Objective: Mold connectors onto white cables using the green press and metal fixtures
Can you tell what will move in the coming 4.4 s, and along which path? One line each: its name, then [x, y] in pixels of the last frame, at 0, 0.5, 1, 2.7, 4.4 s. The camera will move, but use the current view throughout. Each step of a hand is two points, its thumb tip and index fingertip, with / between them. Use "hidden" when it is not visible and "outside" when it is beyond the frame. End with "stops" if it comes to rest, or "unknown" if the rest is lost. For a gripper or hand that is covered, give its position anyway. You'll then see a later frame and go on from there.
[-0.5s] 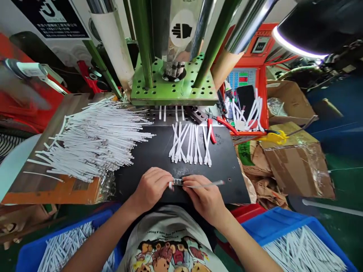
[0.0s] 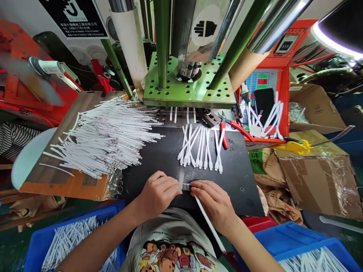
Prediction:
flat white cable: [181, 180] [181, 200] [181, 200] [181, 200] [176, 109]
flat white cable: [209, 222] [207, 211] [207, 211] [207, 211] [188, 110]
left hand: [181, 189]/[181, 190] [143, 143]/[145, 143] [145, 151]/[146, 151] [170, 100]/[170, 95] [164, 101]/[170, 93]
right hand: [198, 194]/[191, 194] [162, 136]/[162, 138] [202, 176]/[200, 178] [205, 87]/[205, 89] [194, 91]/[196, 84]

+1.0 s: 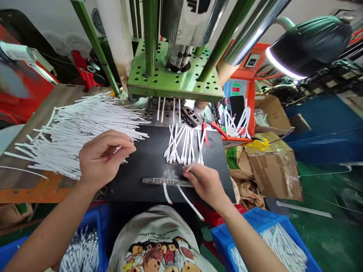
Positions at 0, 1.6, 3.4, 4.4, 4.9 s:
flat white cable: [166, 194] [166, 194] [162, 108] [164, 112] [164, 112]
flat white cable: [190, 202] [190, 202] [173, 110] [174, 113] [174, 113]
left hand: [132, 147]/[132, 146] [157, 99]/[157, 94] [151, 100]/[157, 93] [119, 192]/[132, 180] [117, 191]/[132, 179]
right hand: [185, 170]/[184, 172] [189, 89]/[189, 91] [179, 92]/[181, 86] [211, 194]/[206, 180] [214, 192]/[204, 176]

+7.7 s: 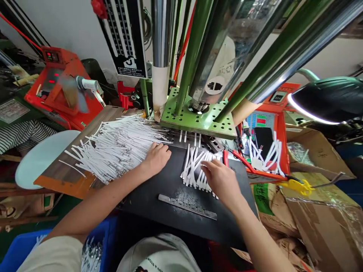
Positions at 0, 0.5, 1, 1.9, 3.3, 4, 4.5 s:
slotted metal fixture bar: [193, 121] [193, 121] [193, 121] [193, 121] [193, 121] [195, 127] [196, 132]
flat white cable: [195, 140] [195, 140] [195, 140] [195, 140] [195, 140] [201, 141] [205, 141]
flat white cable: hidden hidden [184, 190] [186, 219] [193, 230] [187, 219] [187, 219]
flat white cable: hidden hidden [219, 205] [203, 232] [203, 238] [197, 224] [197, 224]
left hand: [168, 155]/[168, 161] [149, 161]/[154, 161] [184, 205]/[182, 206] [150, 173]/[150, 176] [172, 206]/[177, 207] unknown
right hand: [203, 166]/[201, 166] [173, 151]/[171, 153] [199, 211]/[195, 208] [166, 155]/[165, 156] [202, 218]/[201, 222] unknown

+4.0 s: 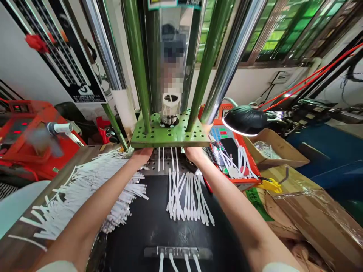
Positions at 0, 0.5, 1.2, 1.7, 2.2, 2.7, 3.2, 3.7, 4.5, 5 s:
slotted metal fixture bar: [169, 154] [172, 156] [180, 228] [180, 228] [180, 228] [180, 228] [180, 228] [180, 228] [177, 229] [179, 241]
flat white cable: [174, 264] [174, 264] [180, 268] [169, 160] [165, 159] [165, 158] [165, 162] stops
flat white cable: [188, 264] [188, 264] outside [175, 160] [171, 159] [172, 158] [172, 163] stops

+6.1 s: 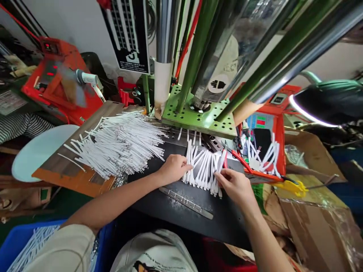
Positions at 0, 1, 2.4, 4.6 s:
flat white cable: [188, 135] [188, 135] [188, 135] [186, 127]
flat white cable: hidden [157, 216] [192, 215] [192, 215]
flat white cable: hidden [205, 179] [203, 217] [203, 217]
left hand: [190, 166]/[183, 171] [165, 185]/[173, 183] [163, 172]/[171, 177] [178, 123]/[182, 116]
right hand: [216, 173]/[221, 181] [192, 189]/[191, 191] [163, 143]/[161, 145] [216, 126]/[214, 124]

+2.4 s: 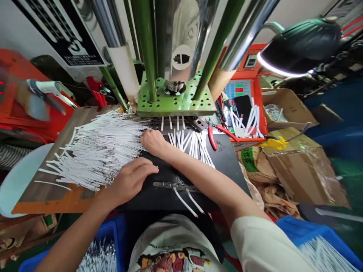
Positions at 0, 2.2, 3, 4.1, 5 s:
flat white cable: [170, 122] [169, 114] hidden hidden hidden
flat white cable: [178, 123] [179, 116] hidden hidden hidden
flat white cable: [184, 202] [184, 202] [181, 202] [171, 117] [171, 120]
flat white cable: [194, 201] [194, 201] [191, 199] [176, 118] [180, 119]
left hand: [148, 170]/[157, 172] [157, 114]/[160, 105] [156, 185]/[162, 184] [157, 111]/[164, 107] [152, 185]/[157, 169]
right hand: [146, 138]/[146, 141] [195, 107]/[193, 106] [208, 194]/[199, 186] [181, 101]/[181, 94] [222, 191]/[220, 178]

